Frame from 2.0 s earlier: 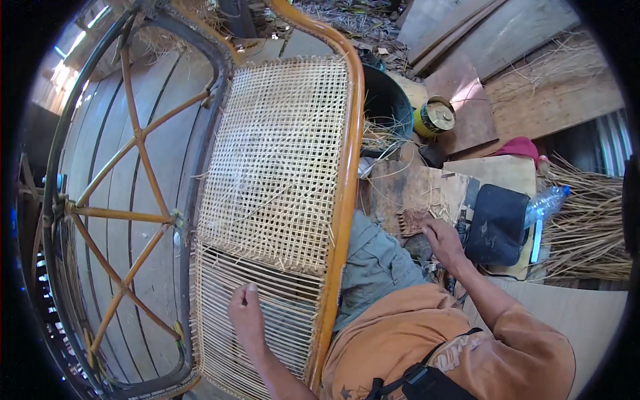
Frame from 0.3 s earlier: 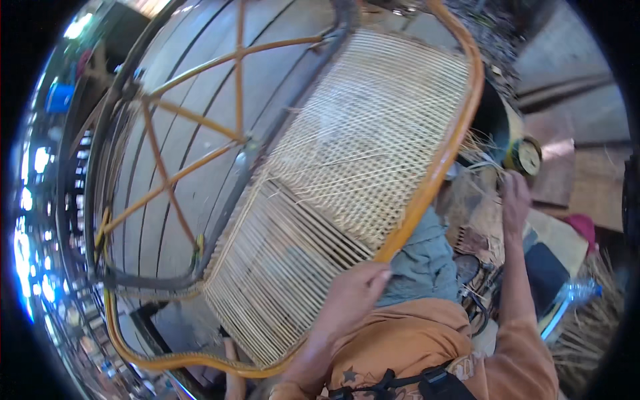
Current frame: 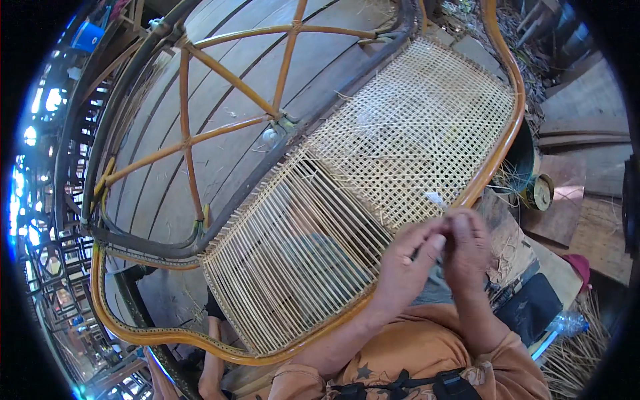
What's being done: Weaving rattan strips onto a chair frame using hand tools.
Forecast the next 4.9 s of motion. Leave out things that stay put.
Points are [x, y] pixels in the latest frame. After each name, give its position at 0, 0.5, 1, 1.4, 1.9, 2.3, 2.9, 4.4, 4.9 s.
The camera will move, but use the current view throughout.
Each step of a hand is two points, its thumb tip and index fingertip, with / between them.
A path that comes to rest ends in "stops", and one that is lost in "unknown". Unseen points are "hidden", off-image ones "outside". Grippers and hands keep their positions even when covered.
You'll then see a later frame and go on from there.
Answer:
thin white-tipped glue stick: [441, 207] [316, 212] [305, 194] [328, 188] [339, 186] [341, 184] [340, 187] [324, 196] [319, 197]
small knife with black handle: hidden [342, 252] [319, 244] hidden hidden hidden hidden hidden [325, 250]
left hand: [441, 244]/[443, 228] [330, 215]/[333, 211] [314, 204]/[317, 205] [331, 201]/[334, 205] [339, 197]/[341, 204] [341, 196]/[341, 202] [339, 199]/[340, 205] [327, 208]/[330, 212] [323, 209]/[326, 213]
right hand: [462, 216]/[452, 212] [341, 209]/[335, 213] [352, 177]/[345, 175] [353, 177]/[348, 172] [354, 176]/[346, 167] [350, 177]/[347, 158] [350, 176]/[351, 158] [360, 173]/[357, 170] [356, 167]/[354, 167]

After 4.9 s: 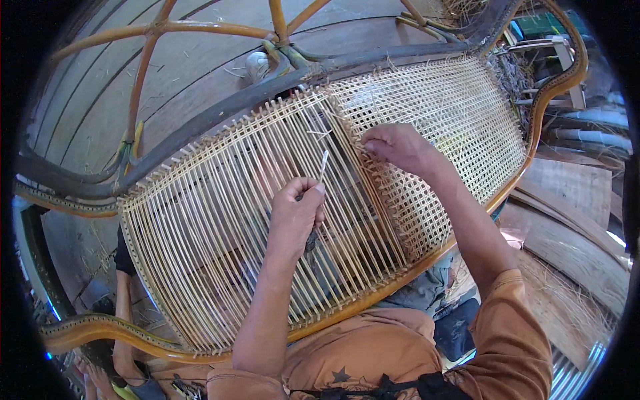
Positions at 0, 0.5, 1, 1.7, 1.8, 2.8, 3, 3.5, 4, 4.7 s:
thin white-tipped glue stick: [323, 167] [321, 172] [321, 170] [330, 160] [331, 162] [346, 158] [347, 161] [347, 159] [333, 155] [332, 156]
small knife with black handle: [311, 238] [311, 239] [310, 238] [306, 194] [309, 194] hidden hidden hidden hidden hidden
left hand: [324, 184]/[323, 189] [320, 189]/[318, 193] [320, 188]/[319, 191] [328, 180]/[327, 183] [331, 180]/[329, 184] [342, 172]/[336, 176] [343, 175]/[336, 178] [342, 176]/[335, 177] [330, 173]/[324, 173] [329, 172]/[325, 177]
right hand: [373, 147]/[368, 144] [380, 151]/[375, 144] [361, 154]/[365, 148] [360, 156]/[361, 150] [358, 155]/[360, 150] [364, 151]/[365, 134] [362, 149]/[364, 131] [362, 147]/[363, 130] [363, 149]/[365, 142] [366, 150]/[364, 142]

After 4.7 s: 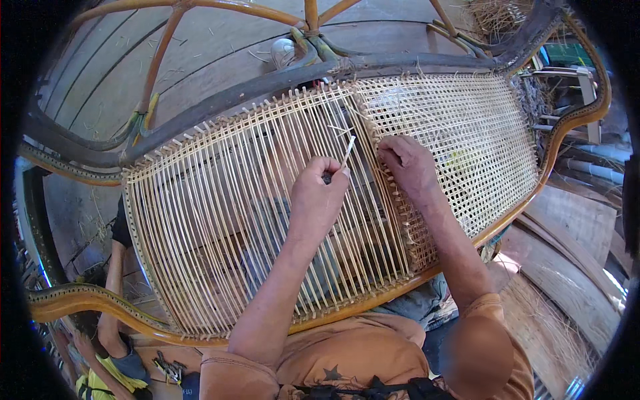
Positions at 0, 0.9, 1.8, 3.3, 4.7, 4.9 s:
thin white-tipped glue stick: [348, 153] [344, 153] [332, 151] [427, 259] [480, 252] [480, 252]
left hand: [343, 169]/[338, 174] [342, 170]/[337, 174] [334, 168]/[332, 170] [427, 281]/[430, 270] [350, 337]/[340, 316] [349, 324]/[336, 315]
right hand: [382, 152]/[382, 144] [387, 154]/[382, 147] [387, 152]/[381, 145] [414, 282]/[408, 270] [452, 256]/[451, 254] [463, 273]/[464, 268]

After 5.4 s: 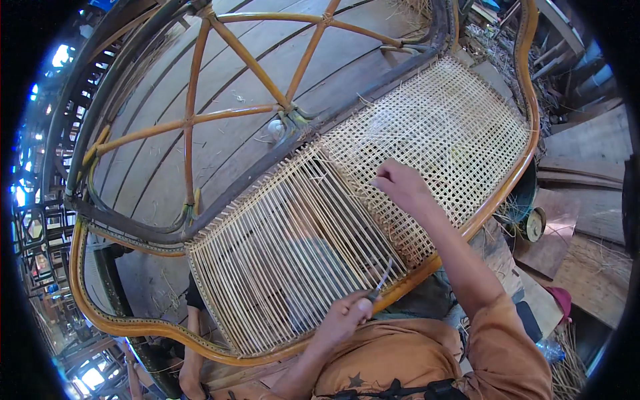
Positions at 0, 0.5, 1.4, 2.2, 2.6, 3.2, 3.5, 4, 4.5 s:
rattan chair frame with woven cane panel: [315, 142] [315, 142] [316, 149] [328, 143] [348, 135] [320, 142] stops
small knife with black handle: [376, 291] [386, 295] [372, 281] [334, 261] [374, 244] [425, 267] [419, 263] [397, 220] [436, 214]
left hand: [363, 298]/[375, 304] [383, 306]/[380, 291] [370, 293]/[369, 274] [347, 257]/[350, 257] [387, 245]/[386, 249] [434, 269]/[424, 270] [430, 264]/[422, 264] [411, 225]/[409, 231] [458, 176]/[456, 185]
right hand: [377, 182]/[385, 182] [353, 183]/[368, 177] [478, 209]/[471, 216] [477, 218]/[473, 228] [495, 207]/[490, 206] [424, 186]/[420, 183] [421, 187]/[417, 183] [433, 167]/[431, 171] [471, 147]/[466, 145]

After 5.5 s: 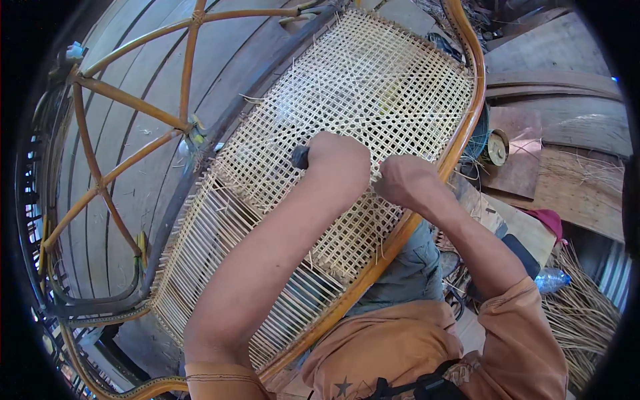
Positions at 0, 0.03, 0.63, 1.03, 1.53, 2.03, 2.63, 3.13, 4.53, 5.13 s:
small knife with black handle: [303, 157] [305, 156] [294, 162] [300, 173] [273, 166] [274, 167] [294, 159] [284, 164] [275, 168] [273, 165]
short thin rattan strip: [374, 181] [376, 180] [371, 177] [321, 173] [358, 182] [362, 173] [366, 183] [361, 182] [355, 186] [351, 183]
left hand: [349, 170]/[343, 171] [351, 171]/[345, 171] [348, 180]/[340, 180] [302, 175]/[274, 172] [332, 173]/[322, 175] [328, 170]/[322, 172] [338, 173]/[335, 176] [337, 180]/[330, 176] [324, 176]/[321, 179] [332, 180]/[317, 176]
right hand: [382, 183]/[392, 185] [380, 182]/[391, 184] [384, 188]/[389, 191] [341, 163]/[345, 162] [373, 176]/[380, 182] [373, 168]/[382, 176] [372, 182]/[380, 185] [370, 189]/[378, 191] [362, 188]/[368, 189] [362, 191]/[361, 187]

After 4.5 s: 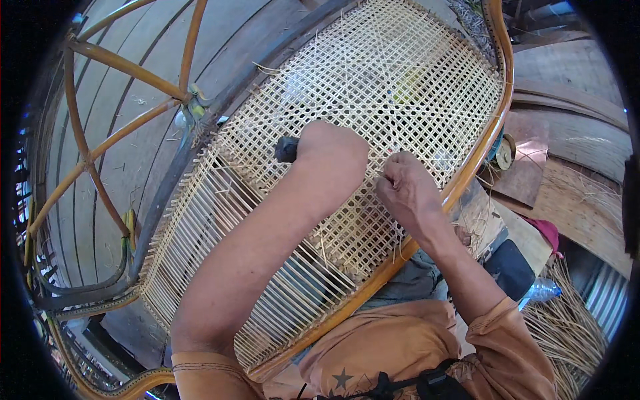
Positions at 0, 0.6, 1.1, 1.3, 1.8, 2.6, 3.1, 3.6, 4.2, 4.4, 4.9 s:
small knife with black handle: [288, 150] [284, 145] [200, 160] [204, 158] [293, 139] [245, 159] [292, 149] stops
short thin rattan strip: [373, 177] [367, 173] [325, 162] [333, 160] [370, 177] [339, 161] [336, 168] [328, 169] stops
left hand: [344, 164]/[338, 167] [349, 168]/[333, 162] [294, 158]/[263, 157] [319, 162]/[285, 162] [338, 165]/[336, 164] [320, 162]/[293, 159] [309, 151]/[300, 164] [294, 154]/[283, 161] [295, 159]/[285, 163] [296, 159]/[286, 163] [290, 159]/[281, 164]
right hand: [382, 180]/[388, 182] [379, 183]/[379, 179] [368, 164]/[373, 161] [355, 163]/[360, 167] [375, 180]/[382, 183] [362, 168]/[368, 164] [412, 154]/[410, 144] [404, 174]/[402, 170] [391, 159]/[398, 161] [405, 185]/[411, 180] [411, 175]/[412, 171]

